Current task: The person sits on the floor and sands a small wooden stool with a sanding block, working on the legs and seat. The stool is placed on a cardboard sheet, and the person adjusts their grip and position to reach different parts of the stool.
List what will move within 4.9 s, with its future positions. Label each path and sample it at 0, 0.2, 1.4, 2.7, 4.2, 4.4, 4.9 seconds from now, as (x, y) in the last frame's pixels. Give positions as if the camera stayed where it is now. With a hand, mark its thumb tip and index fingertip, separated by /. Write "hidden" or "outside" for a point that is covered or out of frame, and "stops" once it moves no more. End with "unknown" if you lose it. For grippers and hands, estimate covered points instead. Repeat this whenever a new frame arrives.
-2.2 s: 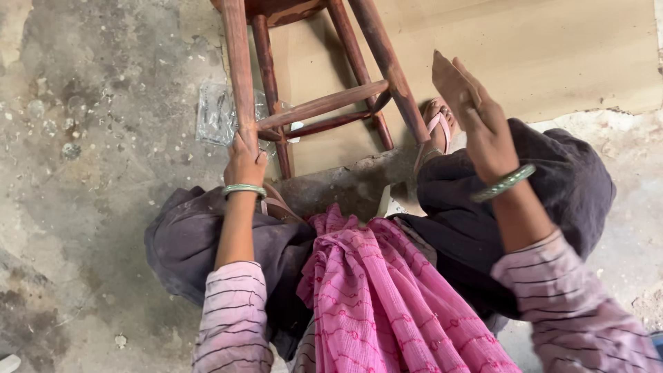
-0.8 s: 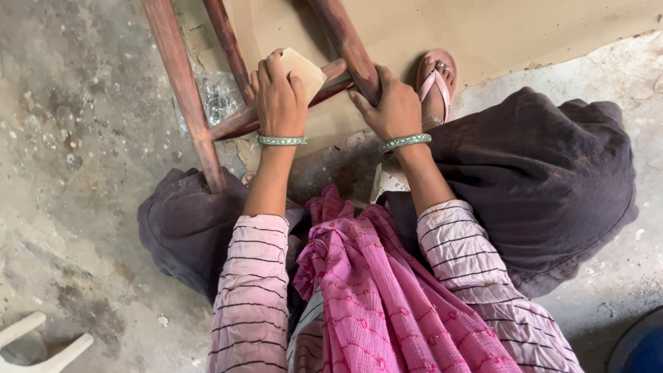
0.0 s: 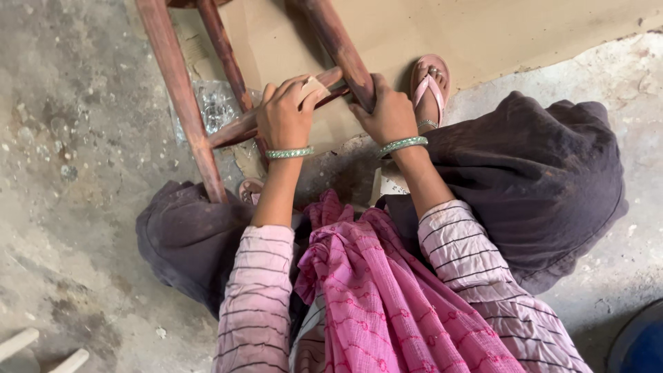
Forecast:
beige sandpaper piece: (308, 95) (328, 79) (333, 82) (332, 69) (348, 72) (344, 72) (340, 71)
left hand: (321, 91)/(311, 83) (333, 82)/(324, 72) (332, 88)/(324, 82) (342, 77)/(323, 67) (351, 75)/(339, 71) (347, 79)/(336, 74) (346, 81)/(336, 71)

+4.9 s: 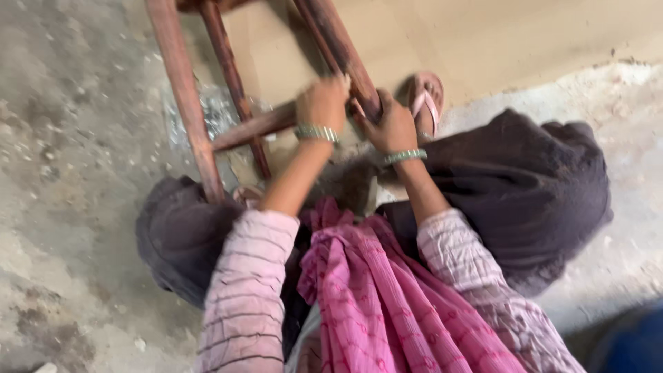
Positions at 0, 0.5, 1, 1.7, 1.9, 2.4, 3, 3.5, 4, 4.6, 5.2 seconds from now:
reddish wooden stool: (263, 60) (261, 58) (263, 60) (260, 55) (261, 55) (262, 53) (257, 39) (267, 51) stops
beige sandpaper piece: (340, 83) (341, 85) (348, 87) (294, 105) (327, 85) (325, 84) (311, 86) (337, 81) (341, 83) (334, 73) (322, 123)
left hand: (345, 92)/(336, 82) (345, 86)/(339, 80) (344, 84)/(335, 79) (310, 106)/(298, 87) (337, 87)/(327, 75) (332, 91)/(326, 82) (330, 81)/(328, 70) (343, 85)/(338, 80) (346, 88)/(337, 77) (350, 74)/(333, 78) (317, 97)/(316, 108)
right hand: (355, 116)/(374, 93) (355, 117)/(373, 93) (356, 116)/(375, 94) (351, 113)/(369, 90) (350, 113)/(368, 89) (351, 115)/(369, 93) (353, 102)/(371, 82) (360, 111)/(380, 90) (361, 114)/(378, 91) (362, 108)/(380, 90) (351, 123)/(369, 76)

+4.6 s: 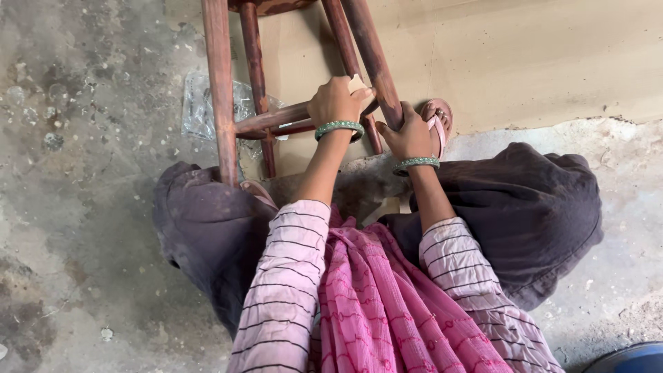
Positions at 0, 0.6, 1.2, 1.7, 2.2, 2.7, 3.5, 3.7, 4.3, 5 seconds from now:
beige sandpaper piece: (357, 88) (339, 132) (408, 120) (407, 111) (408, 137) (424, 127) (410, 111) (402, 86) (418, 100) (413, 94)
left hand: (372, 91)/(355, 93) (338, 107)/(334, 118) (323, 79)/(325, 85) (332, 89)/(329, 107) (333, 91)/(331, 108) stops
right hand: (377, 125)/(396, 111) (367, 136)/(390, 95) (412, 135)/(401, 97) (403, 132)/(403, 84) (396, 144)/(402, 99) (418, 136)/(423, 90) (406, 124)/(411, 88) (403, 102)/(409, 69) (411, 96)/(426, 69) (408, 93)/(420, 68)

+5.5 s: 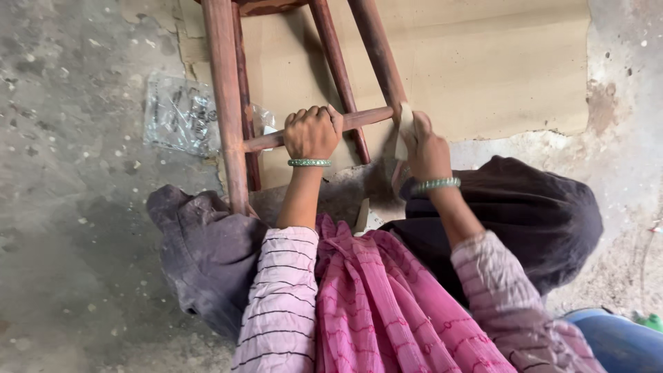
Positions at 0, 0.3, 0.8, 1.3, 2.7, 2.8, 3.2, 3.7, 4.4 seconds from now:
beige sandpaper piece: (405, 128) (388, 73) (384, 68) (354, 2) (379, 72) (373, 58) (362, 52) (361, 41) (384, 79)
left hand: (329, 106)/(324, 121) (328, 107)/(323, 121) (327, 108)/(323, 122) (330, 120)/(322, 132) (337, 130)/(326, 150) (337, 133)/(327, 152) (336, 136)/(324, 152) (335, 136)/(323, 153) (331, 123)/(319, 141)
right hand: (401, 123)/(411, 102) (390, 85)/(396, 70) (383, 76)/(391, 63) (351, 8)/(358, 9) (349, 74)/(385, 53) (347, 65)/(377, 56) (346, 41)/(350, 57) (346, 28)/(344, 45) (366, 95)/(382, 83)

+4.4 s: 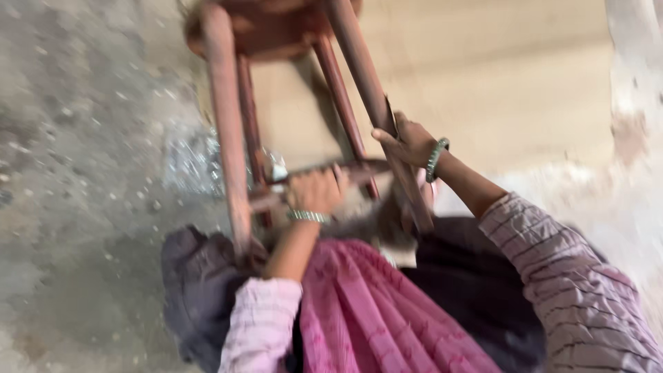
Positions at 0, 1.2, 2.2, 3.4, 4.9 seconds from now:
beige sandpaper piece: (392, 119) (407, 171) (431, 170) (431, 168) (417, 139)
left hand: (338, 167)/(328, 182) (338, 146)/(329, 163) (337, 147)/(329, 165) (347, 148)/(339, 166) (343, 149)/(335, 168)
right hand: (373, 137)/(390, 122) (409, 189)/(418, 153) (415, 186)/(414, 169) (416, 171)/(405, 160) (410, 160)/(401, 146)

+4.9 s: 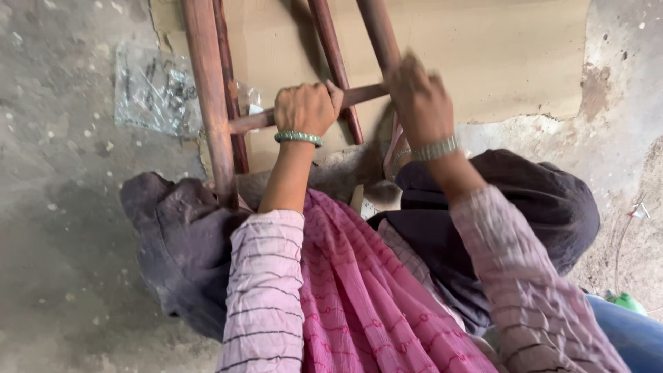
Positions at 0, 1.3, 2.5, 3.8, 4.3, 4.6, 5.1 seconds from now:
reddish wooden stool: (292, 39) (278, 39) (274, 39) (283, 42) (278, 40) stops
beige sandpaper piece: (409, 70) (360, 101) (376, 110) (336, 83) (367, 64) (380, 90) (357, 70)
left hand: (329, 82)/(319, 105) (366, 111)/(356, 90) (372, 122)/(381, 95) (353, 113)/(349, 73) (388, 92)/(382, 58) (389, 109)/(384, 80) (360, 98)/(371, 61)
right hand: (400, 95)/(392, 78) (388, 95)/(380, 83) (392, 100)/(374, 93) (392, 101)/(378, 94) stops

